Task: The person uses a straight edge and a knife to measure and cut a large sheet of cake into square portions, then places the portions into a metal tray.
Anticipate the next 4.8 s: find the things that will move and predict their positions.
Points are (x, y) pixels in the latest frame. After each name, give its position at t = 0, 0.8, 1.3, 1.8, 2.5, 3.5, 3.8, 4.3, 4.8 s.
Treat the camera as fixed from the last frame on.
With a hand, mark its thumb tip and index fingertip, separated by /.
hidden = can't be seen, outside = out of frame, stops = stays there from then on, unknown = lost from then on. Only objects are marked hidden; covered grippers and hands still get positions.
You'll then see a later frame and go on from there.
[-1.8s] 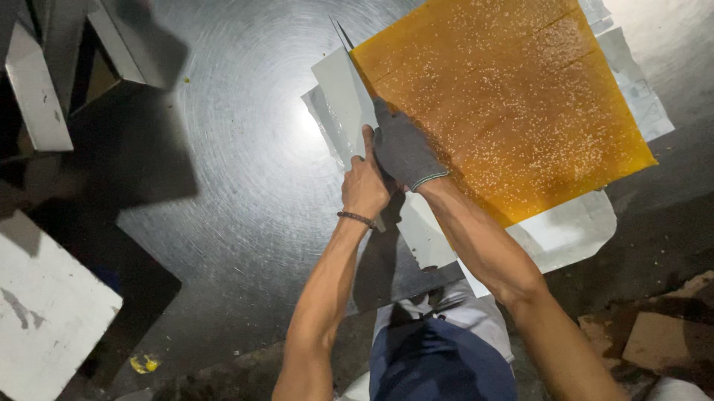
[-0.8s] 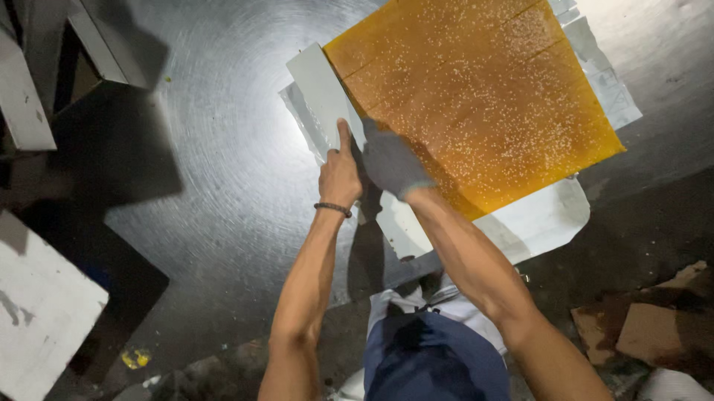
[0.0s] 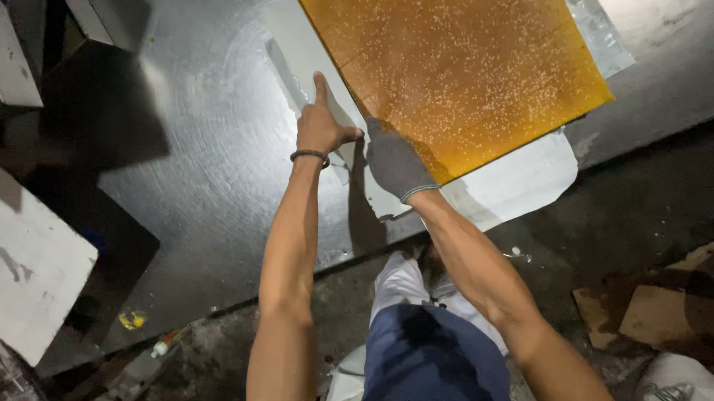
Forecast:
white straight edge: (335, 106) (336, 114) (340, 118) (339, 123) (332, 124) (352, 95) (354, 93) (356, 93) (369, 101)
long knife with black handle: (356, 108) (394, 171) (414, 211) (413, 214) (449, 273) (467, 137) (461, 136) stops
left hand: (359, 141)/(311, 76) (359, 143)/(311, 79) (355, 142)/(311, 79) (352, 142)/(307, 81) (349, 143)/(301, 81) (386, 95)/(325, 64) (387, 94)/(326, 63) (392, 93)/(330, 60) (382, 98)/(359, 84)
right hand: (377, 159)/(378, 137) (411, 213)/(409, 188) (424, 246)/(424, 217) (432, 261)/(433, 233) (476, 325)/(475, 294) (425, 197)/(438, 197) (422, 197)/(431, 198) stops

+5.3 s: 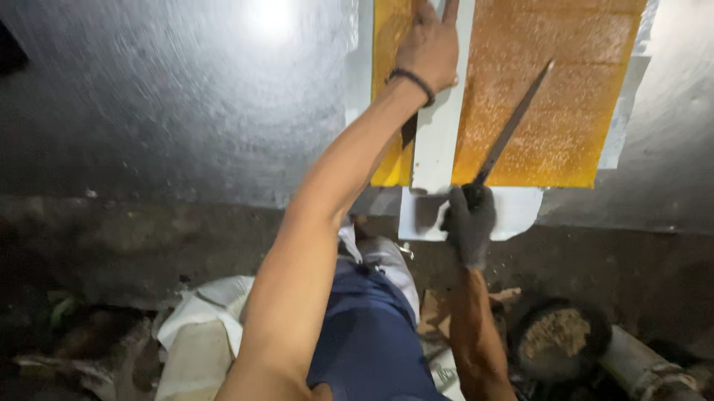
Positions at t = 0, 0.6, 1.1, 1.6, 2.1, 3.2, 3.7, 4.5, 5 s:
white straight edge: (444, 67) (439, 60) (443, 61) (438, 61) (429, 54) (430, 47) (428, 47) (421, 40) (418, 35)
long knife with black handle: (504, 139) outside outside outside (477, 32) (473, 132) (466, 151) (464, 217) (432, 252)
left hand: (450, 77)/outside (428, 68)/(436, 12) (422, 78)/(445, 7) (415, 74)/(441, 2) (424, 79)/outside (430, 71)/outside (429, 70)/outside (421, 58)/outside (418, 54)/outside
right hand: (455, 188)/(463, 187) (462, 58)/(483, 17) (465, 53)/(486, 18) (469, 57)/(487, 19) (466, 76)/(483, 45) (459, 179)/(472, 148) (456, 205)/(467, 170) (455, 253)/(463, 218) (430, 292)/(438, 265)

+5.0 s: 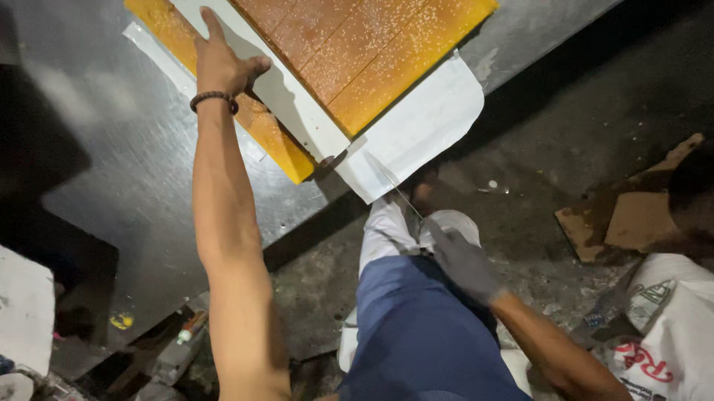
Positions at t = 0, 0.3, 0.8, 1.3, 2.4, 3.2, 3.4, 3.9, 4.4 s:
white straight edge: (254, 53) (253, 59) (233, 52) (229, 44) (271, 48) (263, 34) (262, 39) (259, 39) (251, 39)
long knife with black handle: (415, 211) (391, 147) (351, 86) (343, 79) (356, 75) outside outside outside outside
left hand: (268, 66)/(197, 8) (277, 53)/(197, 19) (269, 40)/(189, 16) (277, 32)/(198, 15) (287, 38)/(247, 16) (259, 53)/(223, 6) (261, 61)/(224, 7) (258, 64)/(225, 12) (249, 53)/outside
right hand: (436, 250)/(431, 219) (395, 193)/(409, 180) (331, 154)/(346, 145) (331, 151)/(344, 151) (345, 149)/(359, 145) (260, 25)/outside (239, 9)/outside (223, 5)/outside (235, 14)/outside

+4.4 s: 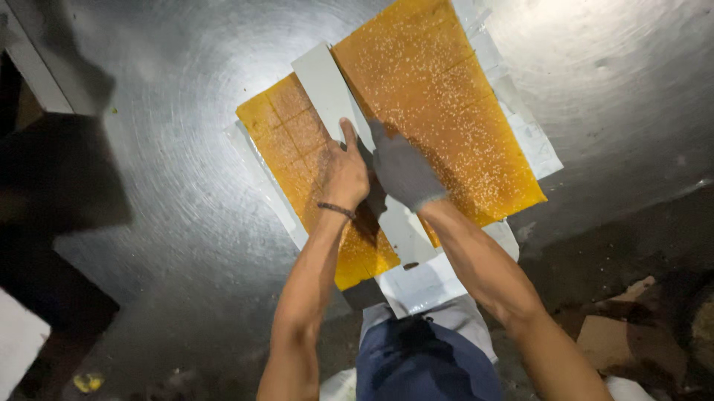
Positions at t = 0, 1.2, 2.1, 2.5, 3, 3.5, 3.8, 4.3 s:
white straight edge: (363, 155) (372, 142) (366, 145) (365, 143) (356, 141) (357, 137) (387, 151) (394, 128)
long knife with black handle: (364, 111) (406, 154) (445, 244) (457, 266) (447, 255) (495, 307) (457, 205) (502, 175)
left hand: (354, 163)/(339, 114) (386, 164)/(348, 104) (380, 161)/(344, 98) (377, 160)/(340, 102) (365, 159)/(329, 101) (369, 157)/(326, 100) (407, 144)/(353, 107) (425, 128)/(366, 96)
right hand: (373, 144)/(372, 108) (424, 209)/(421, 181) (451, 279)/(450, 242) (458, 297)/(459, 262) (464, 306)/(460, 271) (506, 357)/(513, 329) (449, 261)/(460, 255) (452, 237)/(465, 237)

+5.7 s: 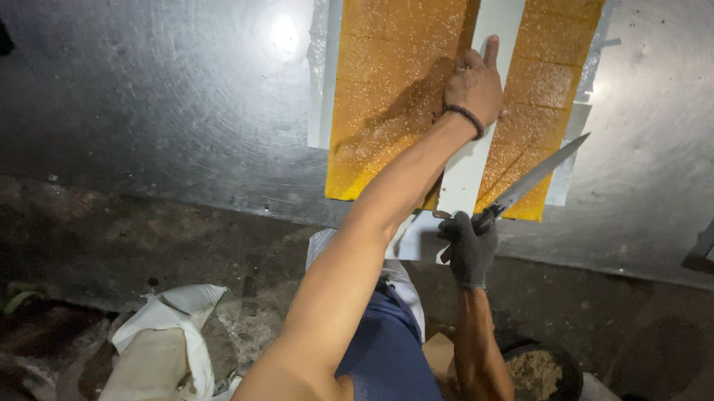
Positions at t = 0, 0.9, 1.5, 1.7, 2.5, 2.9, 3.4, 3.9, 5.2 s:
white straight edge: (482, 87) (475, 102) (486, 84) (478, 80) (465, 86) (466, 88) (457, 94) (459, 71) (451, 69)
long knife with black handle: (527, 183) (523, 174) (538, 171) (560, 153) (519, 15) (536, 16) (515, 47) (516, 31) (475, 166)
left hand: (506, 112)/(487, 33) (480, 90)/(477, 96) (488, 101)/(491, 17) (486, 107)/(490, 10) (443, 99)/(462, 41) (444, 99)/(472, 37) (437, 92)/(470, 31) (441, 71)/(463, 16) (457, 89)/(473, 3)
right hand: (461, 214)/(467, 220) (456, 211)/(463, 215) (473, 211)/(485, 214) (515, 209)/(539, 186) (492, 71)/(513, 45) (512, 65)/(533, 35) (504, 78)/(518, 49) (492, 88)/(504, 67) (463, 197)/(477, 171)

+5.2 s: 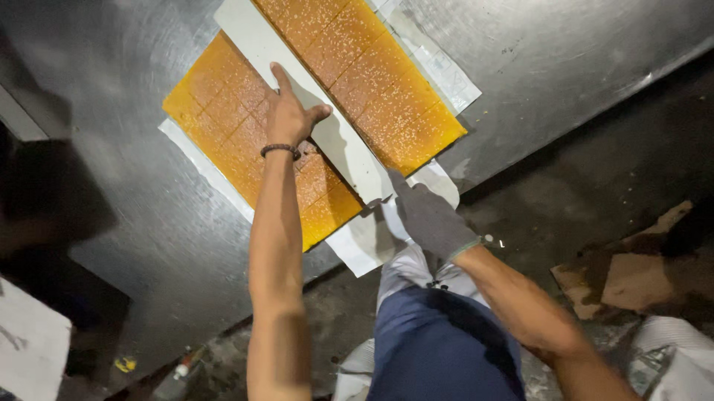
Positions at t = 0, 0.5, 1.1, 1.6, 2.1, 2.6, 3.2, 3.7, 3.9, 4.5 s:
white straight edge: (307, 107) (299, 104) (303, 107) (299, 109) (310, 88) (310, 91) (306, 103) (299, 100) (300, 107) (281, 100)
long knife with black handle: (379, 159) (381, 170) (422, 216) (456, 260) (309, 51) (272, 25) (388, 179) (469, 257) (431, 157) (367, 1)
left hand: (328, 110)/(266, 61) (323, 109)/(262, 61) (319, 113)/(260, 67) (316, 112)/(255, 67) (321, 98)/(262, 49) (304, 120)/(275, 66) (332, 122)/(262, 68) (318, 119)/(254, 75) (318, 120)/(256, 76) (312, 125)/(253, 83)
right hand: (392, 193)/(389, 158) (407, 219)/(405, 185) (436, 253)/(431, 221) (483, 302)/(478, 272) (333, 97)/(329, 56) (293, 65)/(290, 30) (407, 215)/(403, 184) (501, 313)/(494, 273) (452, 209)/(453, 175) (401, 42)/(396, 20)

